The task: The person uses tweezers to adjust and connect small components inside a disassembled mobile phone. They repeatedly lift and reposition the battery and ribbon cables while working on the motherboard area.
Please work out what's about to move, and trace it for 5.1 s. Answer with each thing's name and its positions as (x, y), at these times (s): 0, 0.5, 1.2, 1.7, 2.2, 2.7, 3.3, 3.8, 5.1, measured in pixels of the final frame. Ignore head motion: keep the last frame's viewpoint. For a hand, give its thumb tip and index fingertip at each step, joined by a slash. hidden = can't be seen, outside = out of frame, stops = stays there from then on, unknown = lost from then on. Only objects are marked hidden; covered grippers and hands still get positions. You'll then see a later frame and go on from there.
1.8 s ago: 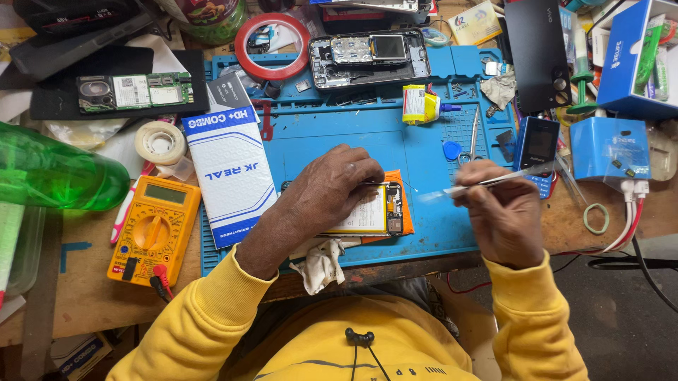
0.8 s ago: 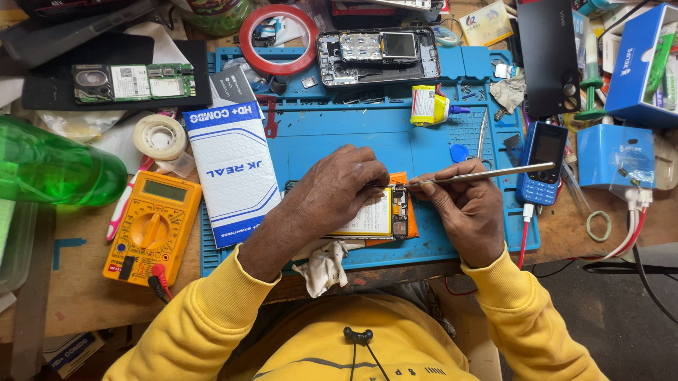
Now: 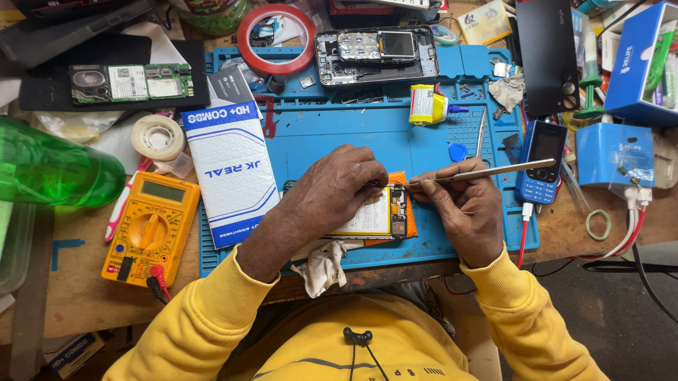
left hand: (380, 197)/(380, 185) (380, 197)/(380, 186) (381, 197)/(381, 186) (381, 196)/(381, 186) (382, 195)/(382, 186) (382, 195)/(382, 186) (382, 195)/(381, 186) (382, 195)/(382, 186) (383, 217)/(382, 185)
right hand: (429, 184)/(442, 176) (427, 185)/(441, 176) (427, 184)/(441, 176) (427, 185)/(440, 178) (432, 183)/(445, 175) (432, 184)/(445, 175) (429, 186)/(443, 177) (426, 186)/(440, 179) (476, 202)/(488, 169)

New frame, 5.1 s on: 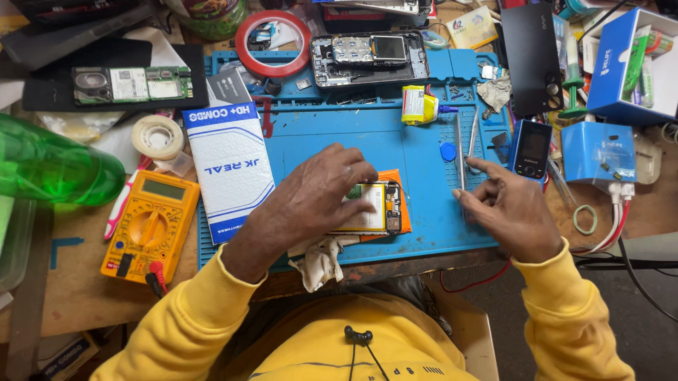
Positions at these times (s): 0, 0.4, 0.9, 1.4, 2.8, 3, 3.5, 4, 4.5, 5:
metal tweezers: (461, 165) (408, 170) stops
left hand: (371, 212)/(369, 181) (358, 246)/(371, 190) (353, 242)/(366, 192) (352, 239)/(365, 191) (355, 243)/(366, 196) (356, 244)/(367, 195) (356, 244)/(369, 195) (356, 245)/(370, 196) (358, 250)/(368, 196) (362, 248)/(368, 200)
right hand: (460, 197)/(469, 165) (404, 197)/(394, 181) (402, 201)/(390, 184) (403, 208)/(390, 186) (416, 197)/(396, 179) (395, 198)/(392, 182) (393, 186)/(394, 179) (392, 185)/(391, 179) (391, 185)/(397, 178) (391, 185)/(398, 183)

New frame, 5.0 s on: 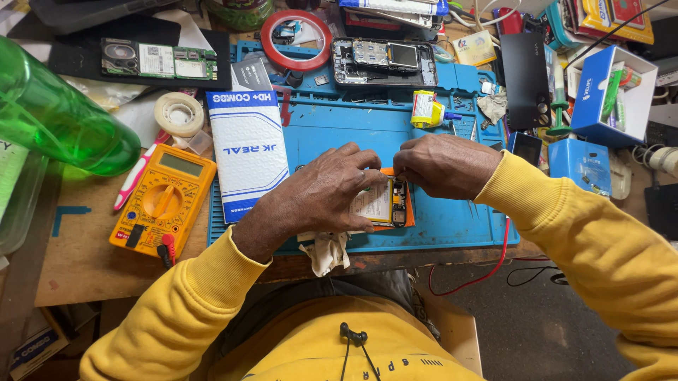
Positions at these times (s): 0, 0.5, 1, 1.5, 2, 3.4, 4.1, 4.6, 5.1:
left hand: (371, 233)/(380, 188) (371, 232)/(380, 183) (368, 231)/(381, 184) (367, 230)/(377, 185) (364, 226)/(378, 182) (366, 224)/(378, 181) (366, 224)/(393, 161) (388, 170)/(391, 162) (394, 164)/(386, 165)
right hand: (401, 176)/(407, 176) (412, 178)/(405, 173) (417, 193)/(402, 176) (420, 199)/(403, 177) (416, 203)/(401, 177) (409, 194)/(402, 180) (414, 176)/(407, 168) (414, 164)/(403, 156) (408, 159)/(400, 153)

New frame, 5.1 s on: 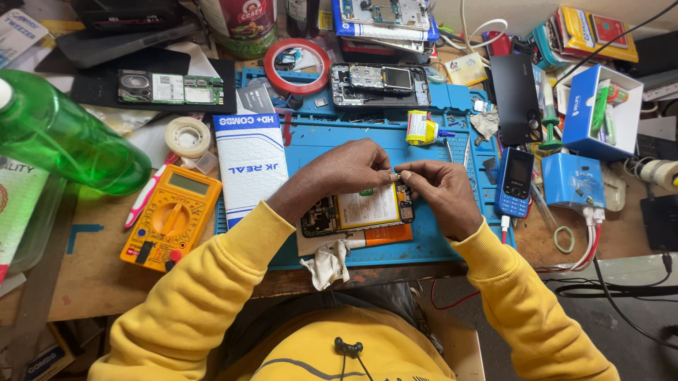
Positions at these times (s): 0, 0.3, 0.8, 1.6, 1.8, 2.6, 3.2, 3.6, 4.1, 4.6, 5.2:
right hand: (404, 177)/(396, 170) (404, 177)/(397, 169) (404, 178)/(396, 171) (409, 180)/(405, 170) (403, 180)/(399, 173) (407, 188)/(404, 177) (405, 184)/(410, 178) (407, 185)/(410, 179) (416, 203)/(402, 185) (415, 200)/(403, 183) (405, 188)/(399, 180)

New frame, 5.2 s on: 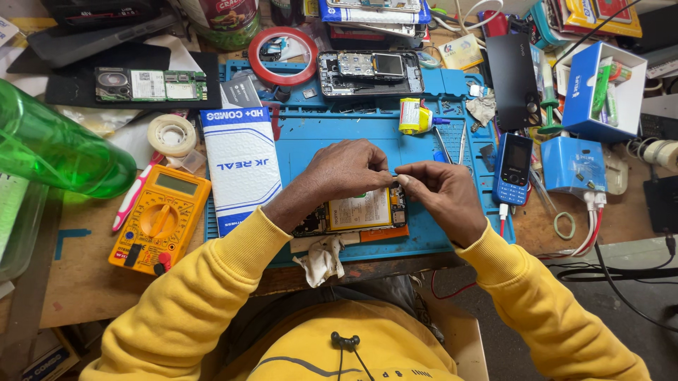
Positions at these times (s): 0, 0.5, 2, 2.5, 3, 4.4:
metal tweezers: (444, 149) (444, 149) (444, 149) (450, 150) (520, 146) (454, 154)
left hand: (391, 185)/(378, 183) (386, 185)/(379, 185) (370, 209)/(363, 188) (380, 183)/(377, 178) stops
right hand: (403, 181)/(397, 173) (399, 181)/(396, 175) (392, 189)/(394, 183) (447, 185)/(450, 155) (501, 178)/(514, 139) (411, 188)/(425, 176)

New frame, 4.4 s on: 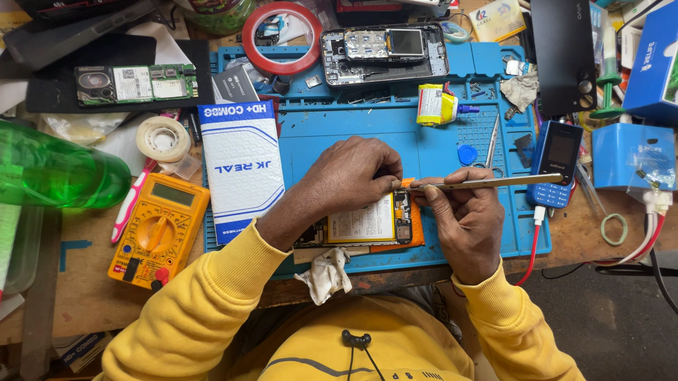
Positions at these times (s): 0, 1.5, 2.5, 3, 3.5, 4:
left hand: (394, 185)/(393, 180) (392, 186)/(392, 181) (392, 188)/(392, 181) (382, 200)/(389, 185) stops

